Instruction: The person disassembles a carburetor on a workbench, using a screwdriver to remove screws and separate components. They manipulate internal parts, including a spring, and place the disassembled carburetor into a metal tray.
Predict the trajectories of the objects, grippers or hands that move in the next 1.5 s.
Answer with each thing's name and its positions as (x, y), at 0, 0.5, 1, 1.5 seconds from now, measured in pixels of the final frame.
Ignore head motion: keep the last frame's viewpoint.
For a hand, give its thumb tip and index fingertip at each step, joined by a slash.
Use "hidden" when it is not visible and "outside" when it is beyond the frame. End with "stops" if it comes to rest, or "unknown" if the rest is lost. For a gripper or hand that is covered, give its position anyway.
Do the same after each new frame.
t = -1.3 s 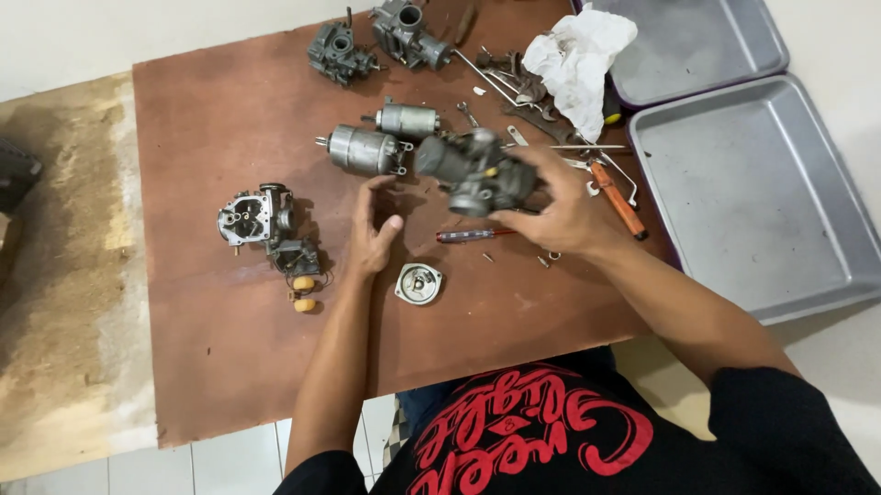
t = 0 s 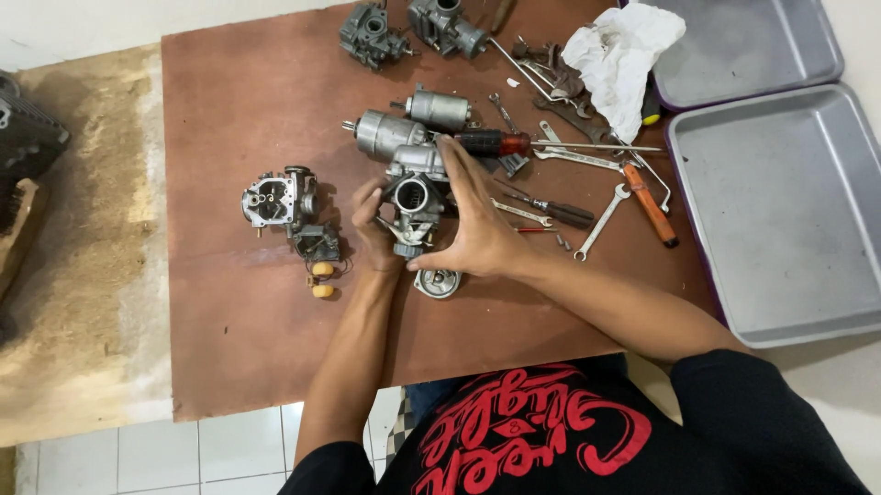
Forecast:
large assembled grey carburetor: (416, 197) (501, 180) (760, 158) (764, 190)
left hand: (417, 206)/(377, 187) (429, 195)/(377, 175) (419, 201)/(399, 168) (521, 195)/(514, 166)
right hand: (410, 268)/(440, 141) (485, 239)/(511, 150) (747, 230)/(802, 119) (746, 261)/(806, 155)

